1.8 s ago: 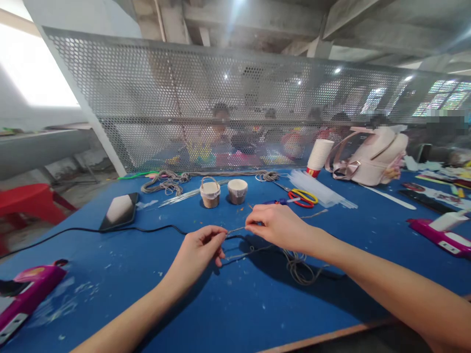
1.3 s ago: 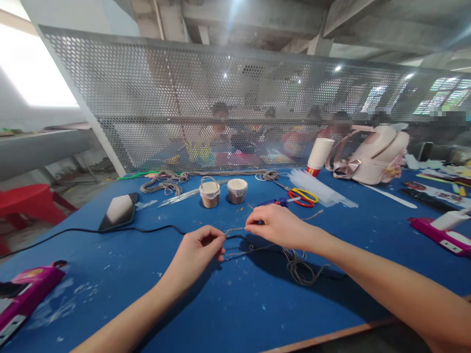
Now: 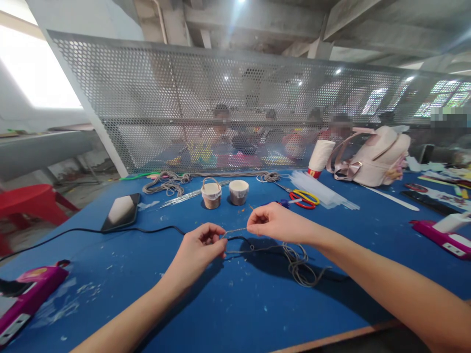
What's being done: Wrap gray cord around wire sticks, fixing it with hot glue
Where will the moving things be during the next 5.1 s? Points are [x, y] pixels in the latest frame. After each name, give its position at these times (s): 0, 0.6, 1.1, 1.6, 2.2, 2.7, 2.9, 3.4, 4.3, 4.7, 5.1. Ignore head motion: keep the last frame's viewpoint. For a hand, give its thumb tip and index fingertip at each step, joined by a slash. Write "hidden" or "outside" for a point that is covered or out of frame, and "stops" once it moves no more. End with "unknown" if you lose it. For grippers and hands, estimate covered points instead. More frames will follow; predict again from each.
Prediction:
blue hot glue gun: [283, 203] hidden hidden [281, 203] [283, 202] [285, 208] [267, 227] [267, 234] stops
long gray cord: [299, 267] [298, 264] [298, 263] [298, 262] [300, 263] [299, 266] [306, 279] [305, 283] stops
cord-wrapped wire stick: [240, 229] [237, 227] [233, 198] [237, 202] [233, 202] [234, 206] [241, 210] [249, 208] [260, 211] stops
left hand: [229, 237]/[226, 236] [229, 235]/[227, 241] [223, 230]/[216, 237] [220, 230]/[216, 233] [217, 229]/[218, 231] [219, 231]/[219, 233] [221, 233]/[223, 235] [229, 237]/[227, 238] [231, 236]/[228, 239] stops
right hand: [251, 229]/[251, 236] [245, 222]/[243, 228] [247, 198]/[240, 196] [291, 200]/[288, 193] [281, 214]/[283, 207] [281, 227]/[272, 224] [263, 242]/[264, 250] [260, 247]/[256, 251] [258, 247]/[256, 254] stops

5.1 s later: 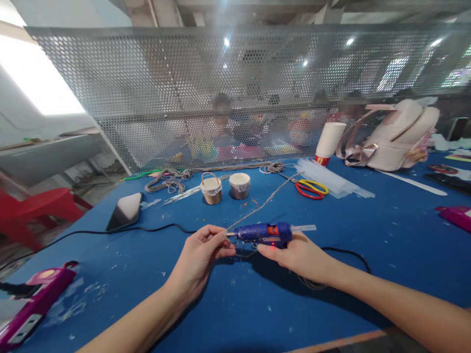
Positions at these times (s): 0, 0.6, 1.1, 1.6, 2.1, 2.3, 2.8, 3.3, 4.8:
blue hot glue gun: [266, 232] [277, 202] stops
long gray cord: [311, 283] [303, 261] [303, 258] [310, 279] [248, 254] [250, 253] [246, 253] [247, 254] [242, 255]
cord-wrapped wire stick: [261, 206] [240, 200] [243, 200] [241, 231] [249, 229] [251, 228] [250, 231] [247, 235] [243, 235]
left hand: [232, 233]/[228, 237] [216, 226]/[217, 227] [219, 228]/[218, 228] [234, 236]/[231, 240] [234, 238]/[235, 239] [236, 239]/[236, 240] [237, 241]/[236, 254] [241, 246]/[241, 260] [232, 238]/[228, 246]
right hand: [258, 247]/[259, 254] [272, 211]/[272, 213] [283, 212]/[281, 209] [253, 236]/[247, 232] [259, 231]/[254, 236] [262, 231]/[255, 235] [262, 233]/[254, 237] [258, 237]/[251, 241] [256, 238]/[252, 250]

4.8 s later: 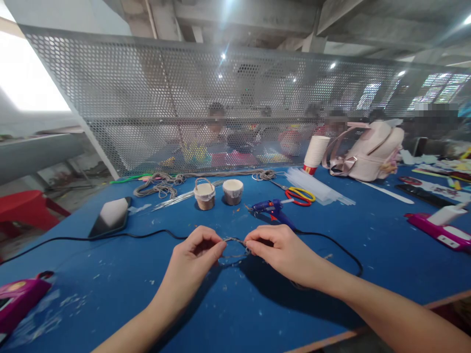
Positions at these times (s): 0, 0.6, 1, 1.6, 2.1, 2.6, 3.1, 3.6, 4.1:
long gray cord: [235, 259] [297, 282] [299, 280] [299, 281] [299, 282] [299, 281] [293, 262] [302, 277] [295, 260]
cord-wrapped wire stick: [237, 239] [237, 240] [237, 240] [238, 241] [238, 239] [231, 232] [268, 316] outside outside
left hand: [226, 242]/[222, 250] [215, 231]/[215, 245] [220, 238]/[225, 239] [226, 242]/[225, 248] [226, 241]/[227, 246] [217, 235]/[218, 235] [204, 255]/[202, 261] [205, 263]/[209, 260] [204, 263]/[206, 272]
right hand: [250, 242]/[245, 254] [249, 243]/[247, 254] [247, 241]/[249, 252] [245, 248]/[249, 250] [246, 242]/[248, 246] [238, 238]/[243, 246] [215, 263]/[221, 269] [192, 285]/[199, 294] [212, 264]/[209, 268]

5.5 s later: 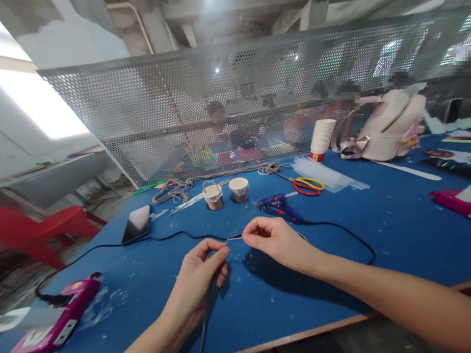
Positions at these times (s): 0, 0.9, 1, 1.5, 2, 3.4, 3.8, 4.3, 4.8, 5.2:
blue hot glue gun: [276, 204] [276, 204] [276, 204] [276, 203] [279, 201] [277, 233] [277, 232] [275, 223] [253, 220] [257, 219]
long gray cord: [235, 237] [249, 239] [250, 241] [303, 253] [303, 254] [309, 271] [309, 272] [309, 271] [309, 274] [313, 276]
cord-wrapped wire stick: [207, 312] [220, 315] [221, 313] [221, 300] [219, 302] [232, 236] [228, 251] [228, 261] [220, 307] [219, 310]
left hand: [231, 246]/[226, 253] [246, 245]/[242, 241] [248, 244]/[244, 243] [244, 236]/[239, 238] [242, 239]/[230, 241] [237, 236]/[234, 246] [232, 231]/[235, 236] [238, 234]/[240, 232] [240, 241]/[237, 243] [247, 242]/[240, 247]
right hand: [244, 238]/[245, 243] [261, 244]/[261, 249] [262, 249]/[262, 255] [282, 210]/[286, 208] [274, 212]/[270, 214] [271, 247]/[277, 247] [270, 244]/[276, 244] [265, 237]/[267, 234] [246, 238]/[247, 238] [250, 235]/[252, 239]

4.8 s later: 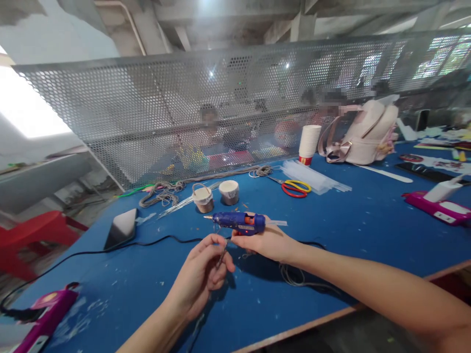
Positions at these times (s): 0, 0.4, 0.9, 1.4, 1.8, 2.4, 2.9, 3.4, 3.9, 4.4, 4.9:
blue hot glue gun: [241, 223] [246, 222] [252, 223] [261, 233] [256, 242] [254, 243] stops
long gray cord: [293, 275] [296, 277] [294, 279] [293, 279] [238, 254] stops
cord-wrapped wire stick: [205, 312] [204, 316] [210, 295] [200, 297] stops
left hand: [227, 244]/[225, 246] [234, 245]/[228, 251] [229, 242]/[228, 246] [219, 240]/[218, 244] stops
right hand: [234, 241]/[234, 241] [238, 238]/[239, 242] [240, 238]/[246, 245] [252, 245]/[255, 246] [249, 254]/[258, 257] [248, 254]/[257, 258] [248, 255]/[259, 259] [249, 254]/[259, 260] stops

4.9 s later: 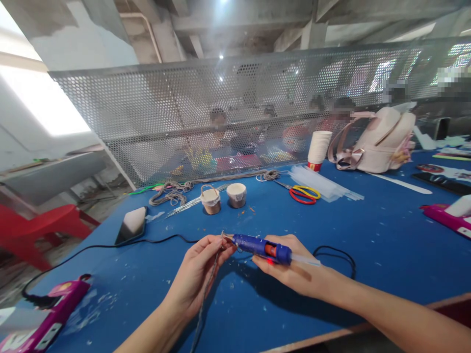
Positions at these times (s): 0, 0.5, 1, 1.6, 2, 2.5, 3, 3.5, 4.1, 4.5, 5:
blue hot glue gun: [262, 248] [263, 249] [263, 247] [262, 249] [264, 248] [271, 239] [269, 218] [281, 220] stops
long gray cord: [244, 258] [243, 258] [243, 257] [243, 258] [243, 258] [300, 285] [295, 265] [305, 283] stops
cord-wrapped wire stick: [205, 297] [205, 298] [205, 298] [204, 297] [204, 297] [202, 297] [201, 299] [213, 306] [207, 322] [206, 327] [228, 249]
left hand: [226, 240]/[226, 242] [225, 239]/[226, 242] [225, 239]/[226, 242] [226, 239]/[226, 241] [226, 239]/[226, 242] [222, 238]/[222, 244] [222, 238]/[222, 245] [234, 247]/[235, 250] [233, 251]/[232, 257] [234, 252]/[226, 255] [234, 253]/[228, 261]
right hand: [255, 258]/[269, 266] [256, 258]/[269, 266] [256, 257]/[268, 264] [254, 258]/[270, 265] [255, 257]/[269, 264] [261, 251]/[271, 261] [283, 224]/[272, 219] [245, 262]/[236, 242] [244, 243]/[245, 242] [244, 242]/[247, 241] [242, 239]/[245, 242]

